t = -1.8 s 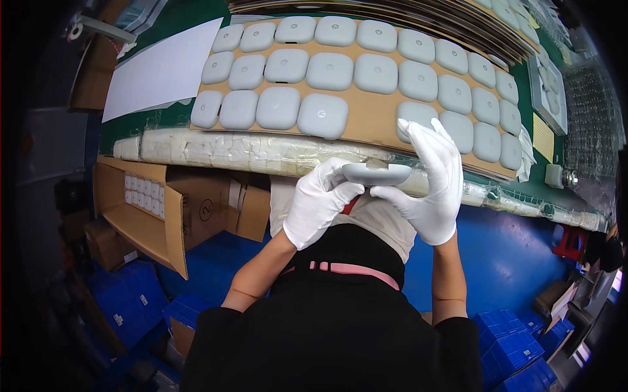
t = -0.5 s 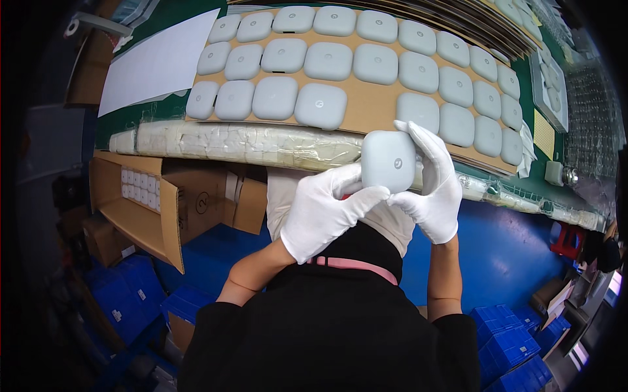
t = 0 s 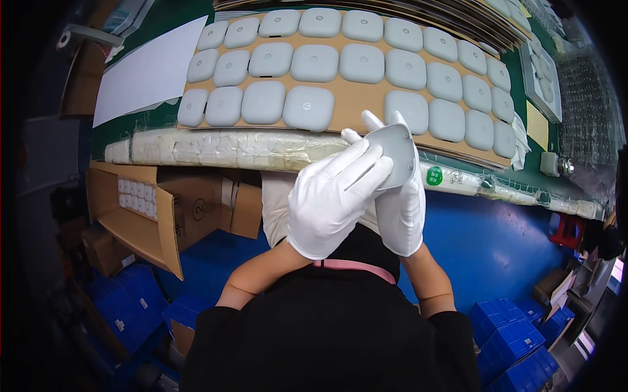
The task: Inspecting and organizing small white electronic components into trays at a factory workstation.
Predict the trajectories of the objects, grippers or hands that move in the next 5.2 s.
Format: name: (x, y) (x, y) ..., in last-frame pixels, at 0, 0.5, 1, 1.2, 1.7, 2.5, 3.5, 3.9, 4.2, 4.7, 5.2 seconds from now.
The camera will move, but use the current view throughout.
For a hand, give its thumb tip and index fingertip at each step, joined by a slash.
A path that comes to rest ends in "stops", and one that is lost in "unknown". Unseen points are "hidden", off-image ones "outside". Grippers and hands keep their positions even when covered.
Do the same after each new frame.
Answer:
white rounded square plastic cover: (389, 157) (387, 158) (367, 181) (351, 198) (351, 117) (359, 98) stops
white rounded square plastic cover: (308, 108) (308, 108) (308, 108) (308, 108) (308, 108) (308, 108) (327, 141) (332, 155) (336, 154) (338, 160) (343, 164)
left hand: (379, 187)/(390, 162) (293, 200)/(323, 184) (318, 173)/(349, 184) (340, 179)/(348, 181) (337, 133)/(346, 129) (284, 140)/(304, 135) (292, 142)/(323, 137) (314, 162)/(322, 143) (326, 177)/(315, 151) (342, 177)/(331, 156) (300, 157)/(314, 163)
right hand: (417, 185)/(390, 113) (451, 139)/(369, 116) (402, 210)/(348, 140) (340, 217)/(335, 155) (365, 150)/(362, 122) (342, 127)/(334, 91) (393, 170)/(371, 150) (387, 175)/(379, 141) (354, 175)/(371, 121) (336, 192)/(348, 131) (343, 194)/(351, 134)

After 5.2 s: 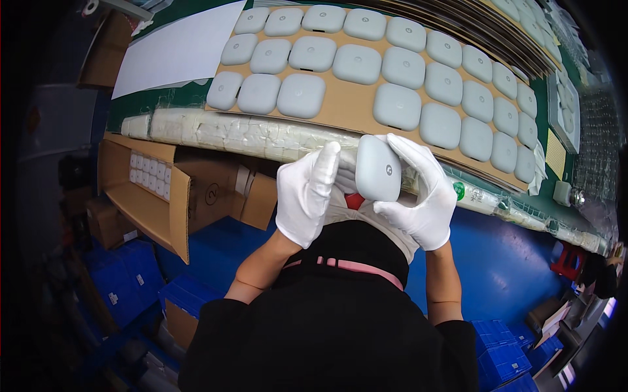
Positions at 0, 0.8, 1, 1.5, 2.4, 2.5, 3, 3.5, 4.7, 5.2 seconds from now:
white rounded square plastic cover: (378, 170) (389, 157) (386, 157) (369, 168) (345, 97) stops
white rounded square plastic cover: (301, 96) (301, 96) (301, 96) (301, 96) (301, 96) (301, 96) (296, 115) (315, 136) (340, 151) (342, 148)
left hand: (335, 156)/(345, 164) (350, 171)/(354, 118) (333, 162)/(351, 117) (359, 175)/(357, 130) (288, 141)/(280, 119) (286, 142)/(284, 122) (288, 140)/(294, 124) (317, 159)/(307, 146) (302, 156)/(326, 147) (295, 150)/(320, 143)
right hand: (371, 198)/(389, 140) (435, 134)/(368, 142) (435, 133)/(366, 140) (373, 198)/(363, 161) (352, 116)/(351, 86) (352, 108)/(350, 78) (319, 115)/(307, 96) (333, 141)/(333, 101) (366, 143)/(361, 117) (374, 139)/(364, 114)

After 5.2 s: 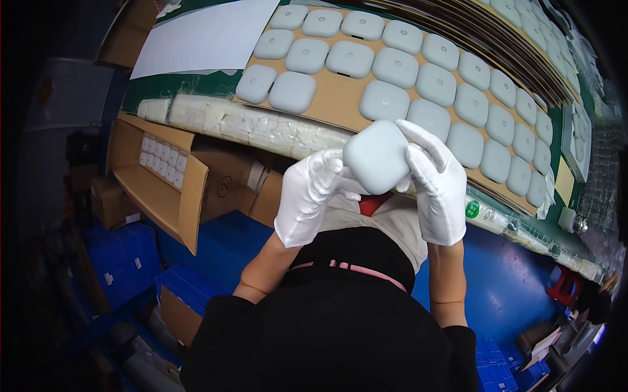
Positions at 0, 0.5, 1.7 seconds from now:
white rounded square plastic cover: (377, 157) (382, 157) (400, 160)
left hand: (331, 153)/(354, 149) (353, 161)/(353, 164) (325, 167)/(353, 173)
right hand: (408, 151)/(400, 126) (361, 191)/(400, 118) (466, 144)/(389, 112)

